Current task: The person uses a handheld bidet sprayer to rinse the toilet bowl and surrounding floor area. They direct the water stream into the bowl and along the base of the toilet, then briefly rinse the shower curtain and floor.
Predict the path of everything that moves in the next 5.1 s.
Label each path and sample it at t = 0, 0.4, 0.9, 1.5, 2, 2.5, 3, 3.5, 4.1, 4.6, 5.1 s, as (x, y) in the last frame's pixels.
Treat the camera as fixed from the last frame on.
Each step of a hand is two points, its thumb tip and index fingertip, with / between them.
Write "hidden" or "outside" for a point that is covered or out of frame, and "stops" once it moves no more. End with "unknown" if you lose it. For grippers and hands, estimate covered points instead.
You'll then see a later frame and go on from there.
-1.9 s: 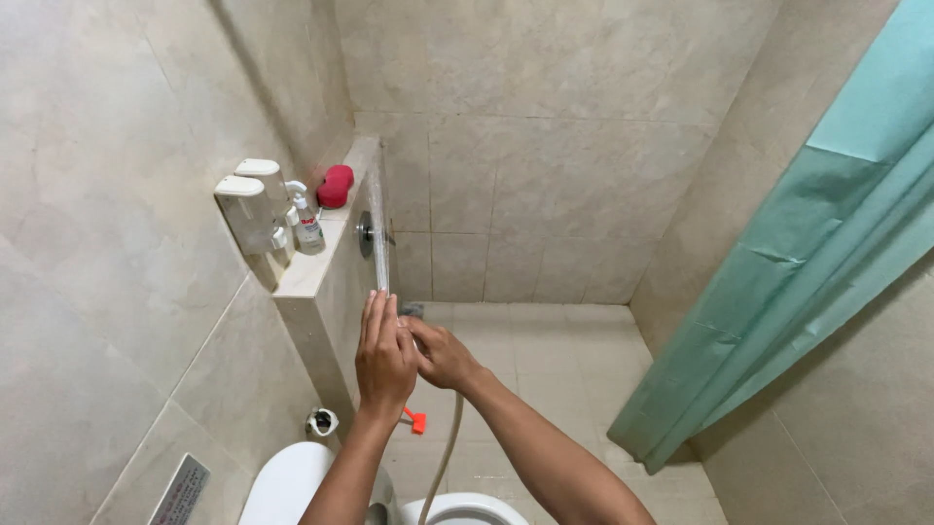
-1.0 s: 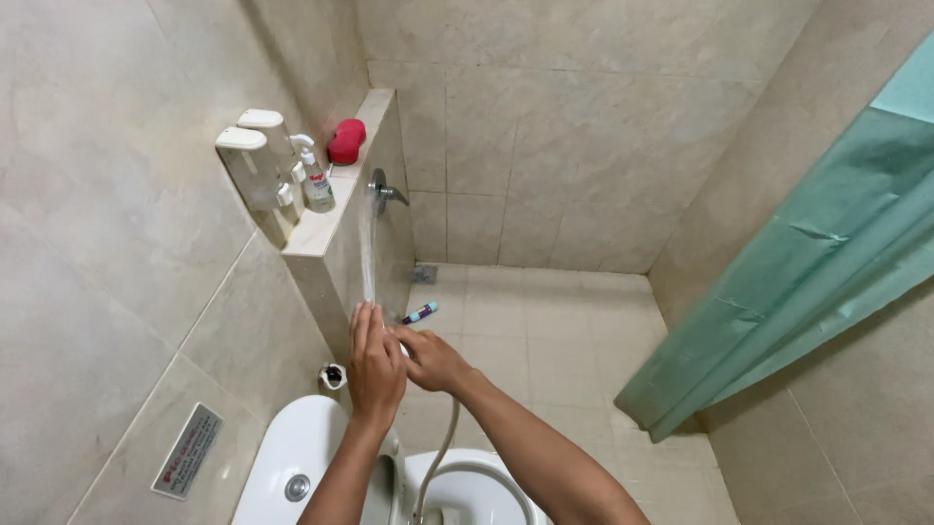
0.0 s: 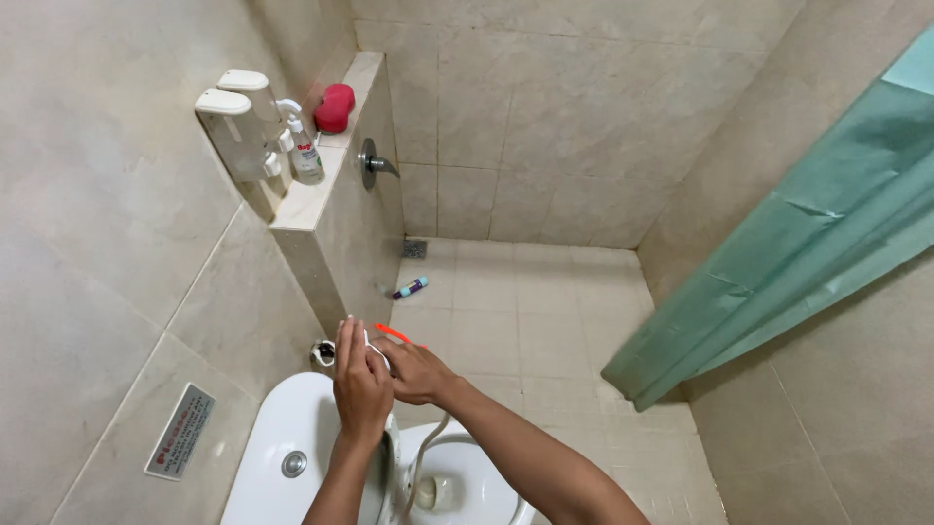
white bidet sprayer with hose: (376, 351) (437, 336) (473, 350) (467, 384) (481, 389) (478, 382) (473, 379) (469, 367) (462, 358) (475, 365) (472, 355)
left hand: (367, 349)/(358, 322) (437, 332)/(429, 305) (481, 353)/(464, 329) (478, 386)/(451, 370) (490, 391)/(461, 384) (486, 377)/(456, 371) (479, 378)/(452, 370) (478, 365)/(449, 355) (472, 357)/(443, 345) (486, 368)/(459, 357) (482, 355)/(456, 343)
right hand: (376, 374)/(369, 348) (433, 354)/(427, 332) (475, 380)/(459, 362) (485, 411)/(464, 392) (505, 410)/(485, 401) (501, 400)/(477, 388) (496, 396)/(473, 387) (492, 387)/(473, 377) (487, 381)/(464, 371) (499, 386)/(481, 377) (493, 376)/(473, 367)

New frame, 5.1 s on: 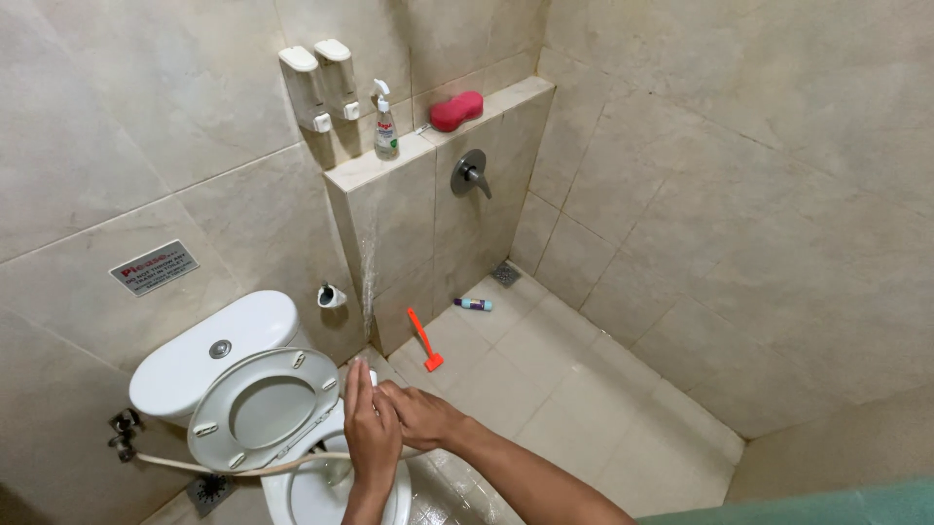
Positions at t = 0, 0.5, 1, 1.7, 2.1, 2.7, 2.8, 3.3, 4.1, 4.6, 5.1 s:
white bidet sprayer with hose: (374, 385) (378, 380) (386, 380) (389, 387) (384, 390) (379, 392) (380, 390) (372, 381) (391, 370) (400, 380) (406, 378)
left hand: (376, 390)/(365, 363) (380, 387)/(369, 360) (387, 385)/(377, 359) (392, 395)/(381, 369) (385, 396)/(376, 370) (381, 398)/(370, 371) (382, 399)/(371, 372) (375, 388)/(362, 359) (393, 376)/(383, 348) (402, 388)/(394, 360) (407, 386)/(402, 355)
right hand: (380, 418)/(376, 398) (383, 416)/(381, 394) (388, 415)/(389, 396) (393, 423)/(392, 405) (385, 424)/(387, 407) (384, 425)/(387, 411) (383, 425)/(386, 410) (376, 415)/(376, 396) (393, 405)/(391, 382) (404, 411)/(404, 397) (407, 407)/(408, 392)

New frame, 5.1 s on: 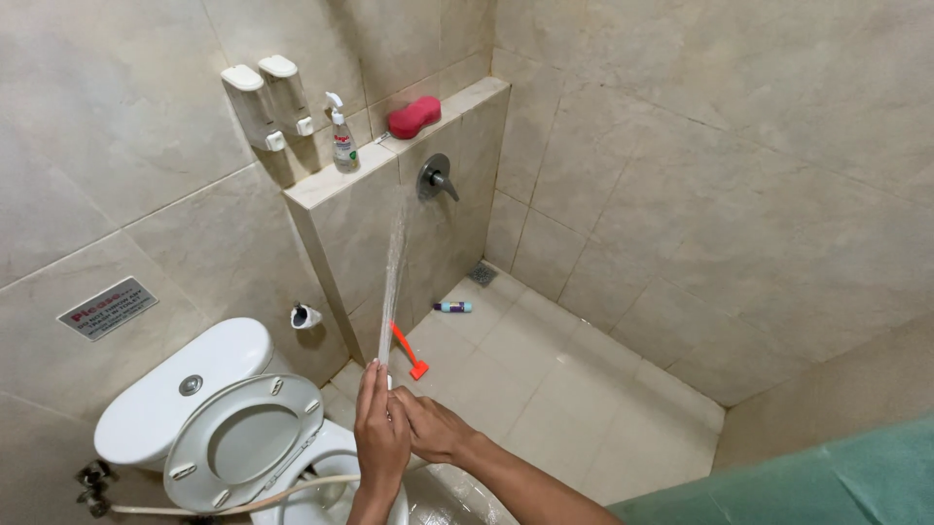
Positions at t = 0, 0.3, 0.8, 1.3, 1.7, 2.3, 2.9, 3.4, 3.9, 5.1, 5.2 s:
white bidet sprayer with hose: (388, 389) (384, 405) (367, 424) (364, 441) (346, 403) (336, 417) (332, 442) (301, 412) (301, 402) (330, 408) (326, 400)
left hand: (389, 398)/(381, 366) (384, 411)/(375, 384) (369, 431)/(359, 403) (365, 449)/(355, 424) (347, 410)/(335, 380) (340, 426)/(327, 399) (332, 448)/(319, 425) (296, 418)/(285, 389) (297, 409)/(285, 379) (327, 417)/(318, 387) (322, 407)/(313, 377)
right hand: (391, 419)/(391, 403) (389, 433)/(388, 418) (373, 456)/(378, 441) (374, 475)/(370, 456) (352, 436)/(354, 419) (346, 451)/(346, 432) (345, 477)/(347, 456) (313, 451)/(311, 427) (313, 440)/(313, 416) (339, 444)/(341, 422) (334, 438)/(334, 414)

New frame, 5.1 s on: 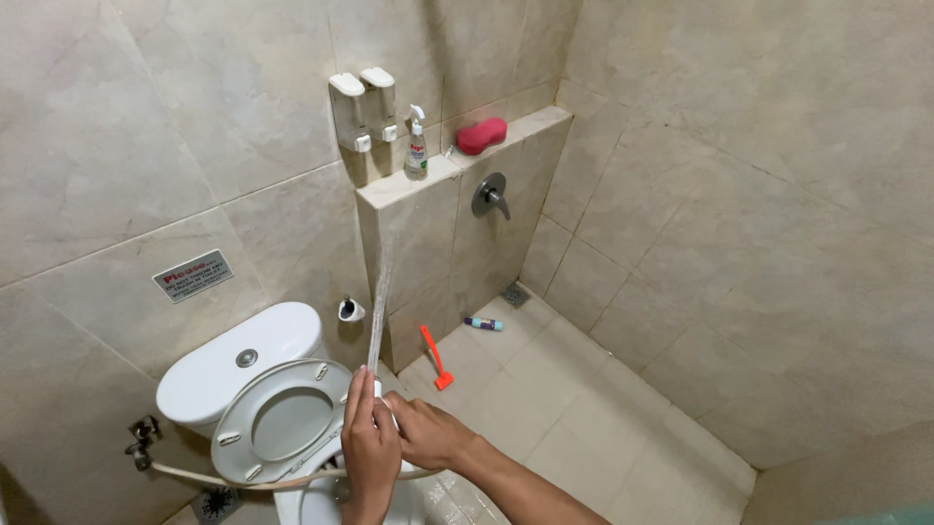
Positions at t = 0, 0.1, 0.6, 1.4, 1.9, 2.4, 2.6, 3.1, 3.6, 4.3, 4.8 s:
white bidet sprayer with hose: (378, 394) (377, 385) (390, 388) (410, 390) (421, 392) (432, 381) (431, 387) (431, 379) (441, 369) (450, 374) (451, 390)
left hand: (375, 402)/(369, 373) (374, 391)/(368, 362) (386, 393)/(381, 363) (406, 397)/(404, 367) (418, 397)/(418, 369) (429, 390)/(429, 359) (428, 393)/(427, 364) (428, 386)/(427, 357) (435, 375)/(439, 339) (447, 379)/(450, 350) (448, 398)/(452, 371)
right hand: (383, 429)/(385, 409) (381, 422)/(381, 400) (392, 426)/(389, 402) (409, 427)/(410, 406) (421, 426)/(423, 409) (428, 415)/(431, 398) (429, 423)/(429, 402) (427, 415)/(429, 399) (434, 398)/(436, 386) (439, 405)/(442, 385) (439, 422)/(442, 408)

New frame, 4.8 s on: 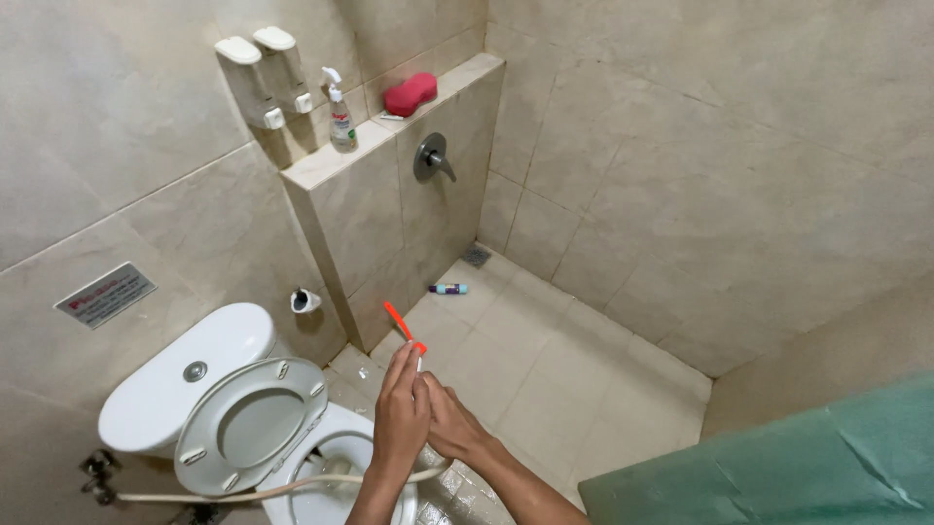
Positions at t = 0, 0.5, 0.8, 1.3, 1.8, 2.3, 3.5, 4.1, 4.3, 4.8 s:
white bidet sprayer with hose: (419, 369) (402, 396) (392, 414) (369, 417) (329, 433) (337, 431) (305, 442) (327, 439) (310, 427) (333, 462)
left hand: (416, 378)/(416, 350) (402, 404)/(395, 379) (391, 421)/(377, 399) (371, 427)/(371, 407) (335, 438)/(327, 413) (336, 431)/(320, 416) (307, 432)/(284, 423) (326, 433)/(308, 421) (307, 421)/(289, 408) (330, 454)/(314, 446)
right hand: (410, 403)/(412, 388) (398, 433)/(396, 412) (390, 431)/(389, 426) (365, 434)/(363, 436) (327, 459)/(324, 440) (336, 462)/(355, 439) (318, 469)/(326, 437) (343, 467)/(349, 440) (326, 455)/(332, 428) (348, 490)/(352, 459)

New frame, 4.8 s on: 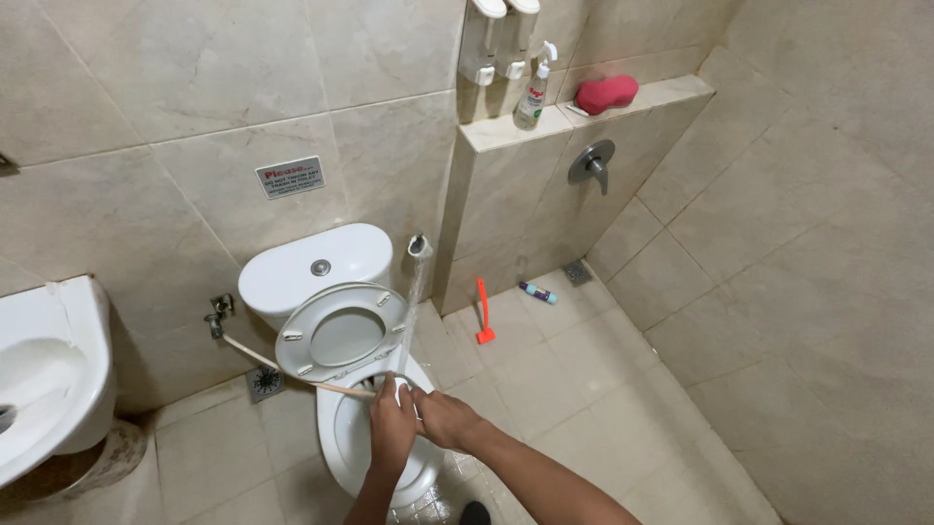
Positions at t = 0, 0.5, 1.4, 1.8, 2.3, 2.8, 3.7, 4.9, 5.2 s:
white bidet sprayer with hose: (401, 392) (401, 363) (406, 431) (408, 438) (393, 421) (372, 430) (373, 409) (380, 426) (380, 424)
left hand: (403, 384)/(390, 371) (402, 355)/(390, 338) (406, 423)/(400, 417) (408, 430)/(398, 421) (395, 412)/(383, 403) (371, 423)/(359, 413) (372, 402)/(359, 391) (379, 419)/(366, 409) (379, 417)/(367, 407)
right hand: (406, 422)/(416, 398) (406, 390)/(416, 373) (413, 460)/(422, 443) (418, 472)/(423, 453) (403, 451)/(410, 435) (385, 461)/(388, 436) (385, 444)/(390, 421) (394, 456)/(398, 435) (391, 453)/(397, 432)

